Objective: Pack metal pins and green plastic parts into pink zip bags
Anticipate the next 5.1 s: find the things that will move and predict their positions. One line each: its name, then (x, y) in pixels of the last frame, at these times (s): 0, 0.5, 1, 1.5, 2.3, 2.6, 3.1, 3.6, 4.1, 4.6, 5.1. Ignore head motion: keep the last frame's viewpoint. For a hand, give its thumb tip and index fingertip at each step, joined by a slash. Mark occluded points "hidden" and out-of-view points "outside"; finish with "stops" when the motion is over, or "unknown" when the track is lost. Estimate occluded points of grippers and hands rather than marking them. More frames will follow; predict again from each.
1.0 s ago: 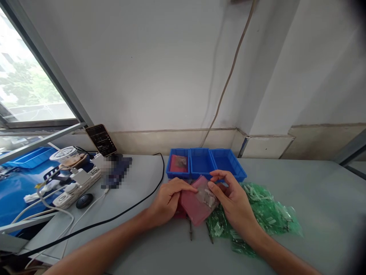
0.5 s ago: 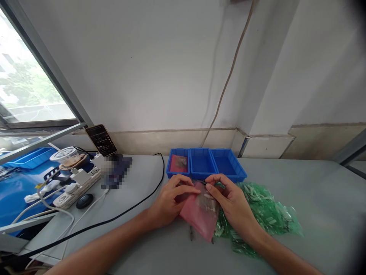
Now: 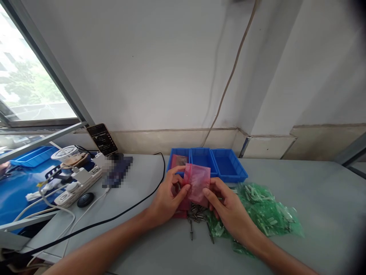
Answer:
pink zip bag with parts: (197, 184) (199, 186) (195, 191) (194, 186) (193, 187) (193, 187) (194, 187) (194, 188) (197, 191) (201, 203) (197, 199)
left hand: (187, 185)/(184, 169) (187, 187)/(194, 183) (187, 183)/(186, 171) (182, 182)/(185, 182) (181, 182)/(184, 183) (181, 182)/(184, 183) (181, 182)/(185, 184) (182, 183)/(185, 184) stops
right hand: (205, 186)/(203, 189) (210, 180)/(206, 183) (206, 184)/(204, 188) (207, 186)/(202, 190) (208, 186)/(201, 186) stops

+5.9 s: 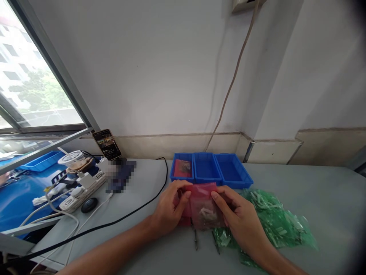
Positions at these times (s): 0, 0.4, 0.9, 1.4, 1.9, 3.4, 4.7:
pink zip bag with parts: (206, 206) (206, 200) (205, 200) (199, 193) (200, 197) (202, 192) (200, 195)
left hand: (187, 192)/(190, 184) (194, 198)/(199, 184) (192, 202)/(201, 195) (190, 193)/(190, 197) (190, 197)/(191, 181) (191, 197)/(195, 194) (190, 198)/(196, 193)
right hand: (212, 192)/(210, 199) (215, 187)/(212, 193) (213, 187)/(209, 188) (212, 193)/(207, 196) stops

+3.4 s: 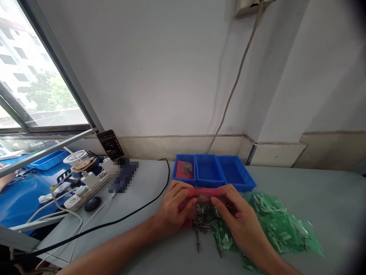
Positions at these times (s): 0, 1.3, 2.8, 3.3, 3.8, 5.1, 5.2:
pink zip bag with parts: (204, 194) (201, 197) (198, 178) (184, 166) (184, 166) (185, 169) (185, 169)
left hand: (193, 198)/(197, 195) (192, 199)/(198, 195) (190, 192)/(197, 186) (181, 178)/(184, 170) (180, 176)/(183, 172) (186, 182)/(185, 174) (186, 182)/(184, 173)
right hand: (214, 196)/(211, 200) (213, 198)/(209, 200) (214, 193)/(205, 187) (215, 193)/(208, 183) (213, 197)/(205, 192) (199, 221)/(186, 208) (199, 222)/(186, 208)

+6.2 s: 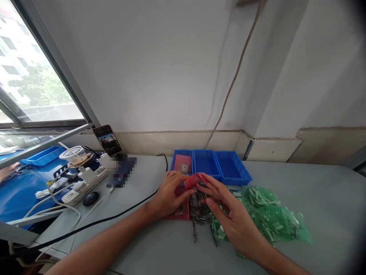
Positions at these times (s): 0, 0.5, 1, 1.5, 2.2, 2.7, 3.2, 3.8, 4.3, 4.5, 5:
pink zip bag with parts: (192, 182) (198, 183) (201, 190) (202, 196) (203, 188) (202, 194) (207, 192) (202, 184) (198, 190) (198, 188) (195, 199)
left hand: (193, 191)/(192, 181) (190, 189)/(185, 167) (188, 190)/(193, 186) (191, 194)/(193, 195) (188, 192)/(196, 186) (192, 194)/(192, 195) (191, 195)/(200, 189) (191, 194)/(198, 185) (190, 191)/(194, 185) (190, 189)/(193, 187) (183, 189)/(194, 183)
right hand: (209, 198)/(203, 175) (212, 191)/(210, 181) (213, 192)/(205, 190) (213, 184)/(215, 182) (215, 185)/(209, 178) (209, 186)/(210, 193) (216, 182)/(211, 186) (210, 186)/(209, 192) (212, 184)/(209, 183) (212, 185)/(205, 189) (206, 190)/(209, 194)

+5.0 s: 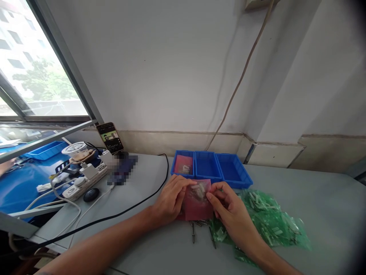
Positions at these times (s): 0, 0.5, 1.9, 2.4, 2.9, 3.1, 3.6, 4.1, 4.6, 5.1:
pink zip bag with parts: (198, 199) (204, 184) (203, 190) (202, 192) (184, 167) stops
left hand: (184, 189)/(196, 184) (192, 188)/(191, 188) (186, 193)/(201, 187) (188, 197)/(200, 186) (180, 175)/(182, 163) (177, 170)/(180, 162) (181, 170)/(184, 159) (181, 169)/(184, 164) (183, 171)/(184, 164) (184, 172)/(187, 166)
right hand: (207, 191)/(209, 195) (212, 188)/(209, 196) (214, 186)/(213, 192) (213, 187)/(211, 194) (213, 186)/(210, 180) (213, 187)/(210, 181) (212, 188)/(209, 183) (201, 208)/(194, 211) (197, 218)/(189, 216) (196, 219)/(189, 216)

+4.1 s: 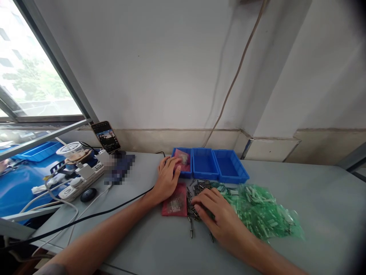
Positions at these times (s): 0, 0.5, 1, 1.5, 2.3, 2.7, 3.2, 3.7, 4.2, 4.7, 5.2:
pink zip bag with parts: (175, 201) (175, 201) (175, 201) (175, 201) (175, 201) (175, 201) (175, 201) (177, 199) (191, 178) (189, 181) (184, 196)
left hand: (179, 166)/(182, 161) (180, 168)/(182, 161) (182, 169)/(185, 163) (185, 171)/(185, 164) (184, 172)/(184, 163) (184, 171)/(184, 163) (176, 165)/(174, 154) (165, 160)/(160, 153) (185, 179)/(185, 168) (180, 181)/(186, 175) (187, 189)/(189, 183)
right hand: (198, 204)/(192, 207) (195, 214)/(187, 212) (194, 215)/(187, 212) (193, 217)/(183, 212) (193, 221)/(180, 215) (193, 222)/(179, 212) (195, 217)/(180, 210) (195, 214)/(181, 206) (210, 184)/(198, 180) (206, 193)/(193, 184) (201, 193)/(191, 198)

